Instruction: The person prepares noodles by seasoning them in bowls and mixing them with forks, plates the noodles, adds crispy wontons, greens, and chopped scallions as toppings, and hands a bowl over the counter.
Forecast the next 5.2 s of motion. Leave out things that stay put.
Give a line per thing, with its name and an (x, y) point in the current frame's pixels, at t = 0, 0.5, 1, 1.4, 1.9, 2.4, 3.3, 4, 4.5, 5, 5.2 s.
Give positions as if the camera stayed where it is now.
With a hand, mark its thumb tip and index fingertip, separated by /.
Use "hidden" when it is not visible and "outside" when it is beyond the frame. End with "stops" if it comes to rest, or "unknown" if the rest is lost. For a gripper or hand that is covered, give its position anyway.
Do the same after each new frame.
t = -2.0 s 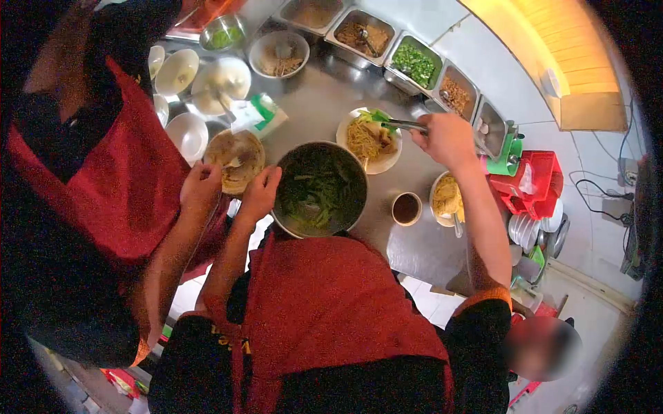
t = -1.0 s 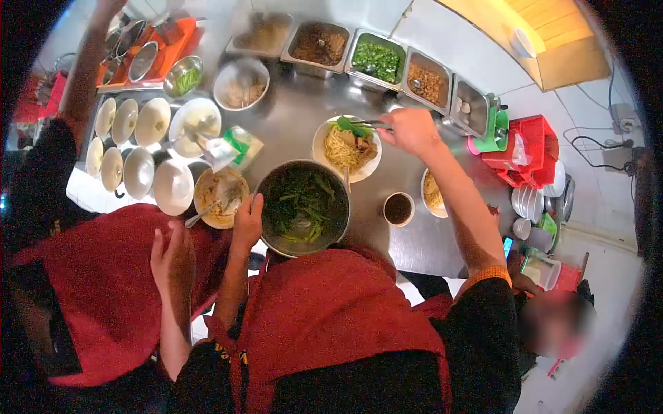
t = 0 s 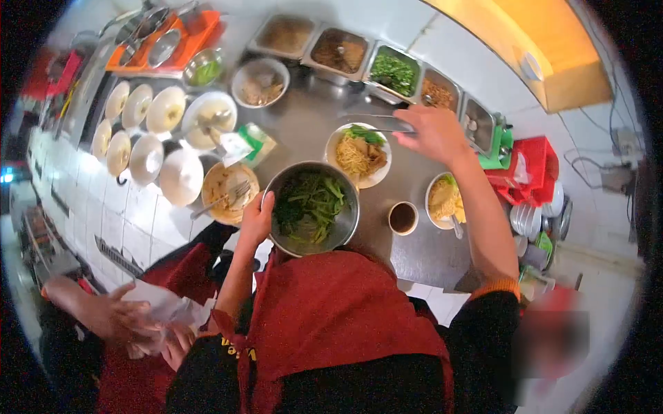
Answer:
large steel bowl of greens: (312, 208) (310, 211) (311, 211) (311, 211) (312, 210) (312, 210) (311, 210) (312, 210) (308, 210) (298, 206) (294, 204)
metal tongs: (381, 123) (312, 221) (317, 223) (340, 221) (330, 222) (326, 219) (325, 226) (324, 227) (489, 193) (481, 186) (477, 186)
right hand: (400, 136)/(399, 115) (322, 227)/(336, 219) (330, 232)/(341, 229) (348, 227)/(359, 220) (338, 229)/(350, 221) (329, 223)/(343, 217) (337, 234)/(347, 225) (333, 234)/(344, 228) (498, 206)/(502, 197) (488, 198)/(494, 189) (484, 197)/(488, 190)

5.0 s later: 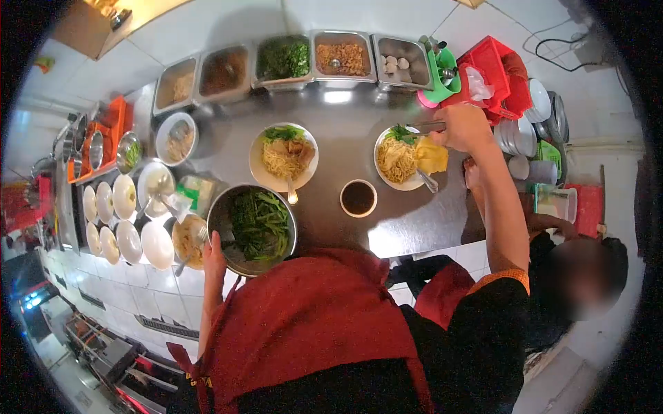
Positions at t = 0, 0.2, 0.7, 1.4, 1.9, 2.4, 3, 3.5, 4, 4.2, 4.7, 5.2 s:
metal tongs: (425, 127) (419, 129) (418, 133) (350, 165) (267, 235) (261, 238) (270, 235) (266, 240) (288, 192) (303, 131) (295, 106) (301, 119)
left hand: (214, 233)/(220, 232) (215, 232)/(221, 233) (219, 232)/(217, 236) (219, 233)/(218, 240) (218, 241)/(227, 242) (218, 242)/(227, 240) (217, 240)/(225, 235) (219, 240)/(226, 238) (217, 238)/(226, 235) (211, 234)/(218, 234) (234, 163)/(228, 157) (268, 135)/(267, 134)
right hand: (438, 137)/(443, 123) (434, 138)/(437, 127) (437, 148)/(444, 135) (370, 196)/(376, 168) (270, 248)/(282, 235) (259, 246)/(268, 234) (273, 243)/(281, 230) (268, 247)/(278, 235) (286, 207)/(290, 195) (294, 144)/(301, 129) (293, 106)/(296, 94) (306, 120)/(310, 107)

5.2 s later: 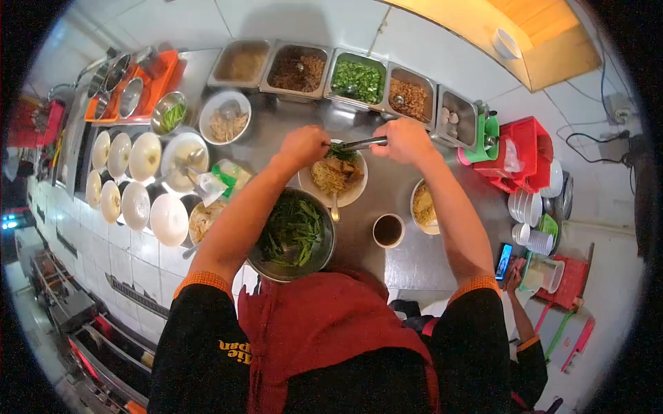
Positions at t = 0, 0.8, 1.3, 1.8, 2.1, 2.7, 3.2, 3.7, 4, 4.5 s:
large steel bowl of greens: (290, 235) (290, 235) (286, 234) (228, 178) (198, 47) (191, 46) stops
metal tongs: (363, 144) (363, 144) (312, 249) (274, 169) (236, 31) (210, 29) stops
white bowl of noodles with meat: (334, 174) (334, 174) (334, 174) (334, 174) (334, 174) (334, 174) (335, 176) (337, 147) stops
metal scallion spoon: hidden hidden hidden hidden hidden (354, 86) (356, 88) (358, 89) (388, 91) (404, 231)
portion of leafy greens: (338, 149) (338, 149) (338, 149) (338, 149) (338, 149) (338, 149) (341, 155) (344, 127) (340, 122) (340, 122)
left hand: (326, 148)/(324, 146) (316, 136)/(312, 136) (253, 250)/(255, 252) (177, 213)/(177, 217) (164, 77)/(162, 80) (184, 70)/(190, 75) (309, 187)/(304, 186) (312, 156)/(313, 160) (336, 199)/(333, 198) (376, 234)/(373, 221)
right hand: (375, 150)/(379, 138) (377, 153)/(385, 142) (329, 259)/(331, 240) (418, 277)/(428, 251) (421, 282)/(428, 262) (379, 127)/(385, 129) (364, 82)/(369, 84) (371, 95)/(365, 97) (403, 105)/(395, 105) (408, 243)/(407, 237)

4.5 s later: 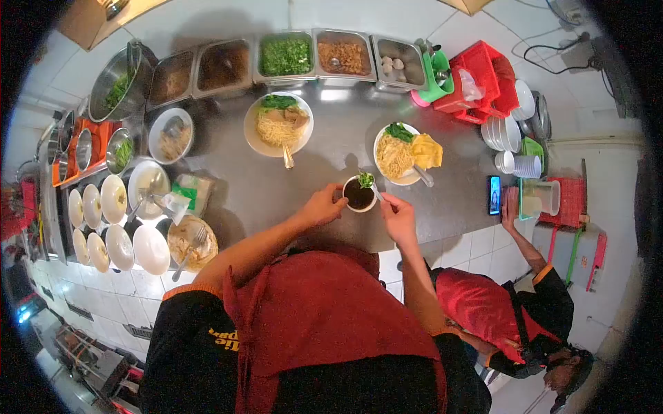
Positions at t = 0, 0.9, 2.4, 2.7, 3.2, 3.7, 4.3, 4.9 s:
metal scallion spoon: (374, 189) (374, 154) (293, 62) stops
small metal shallot ladle: (337, 64) (337, 64) (352, 69) (382, 100) (372, 193) (357, 62) (345, 70) (345, 70)
left hand: (347, 200)/(341, 189) (289, 186)/(291, 181) (348, 192)/(351, 178) (348, 190)/(351, 176) (345, 194)/(340, 179) (319, 198)/(312, 184) (297, 197)/(291, 192) (287, 190)/(278, 189)
right hand: (383, 201)/(380, 195) (385, 172)/(377, 168) (363, 74)/(358, 77) (394, 112)/(389, 110) (386, 206)/(383, 197) (371, 71)/(369, 65) (356, 213)/(382, 180) (351, 204)/(376, 170)

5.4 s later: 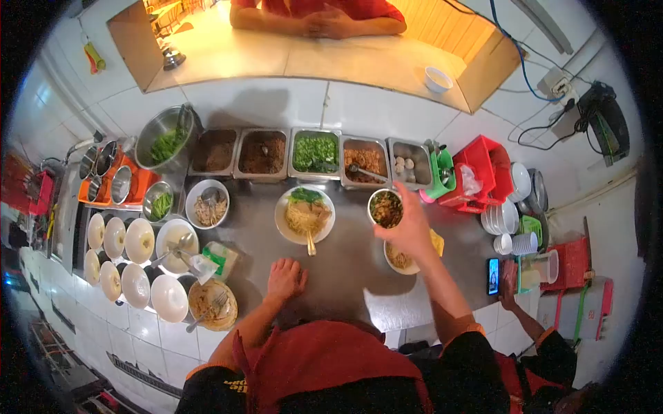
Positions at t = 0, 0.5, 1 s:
small white bowl of dark broth: (385, 209) (383, 106) (360, 65)
right hand: (379, 226)/(398, 182) (377, 122)/(385, 74) (351, 76)/(361, 41)

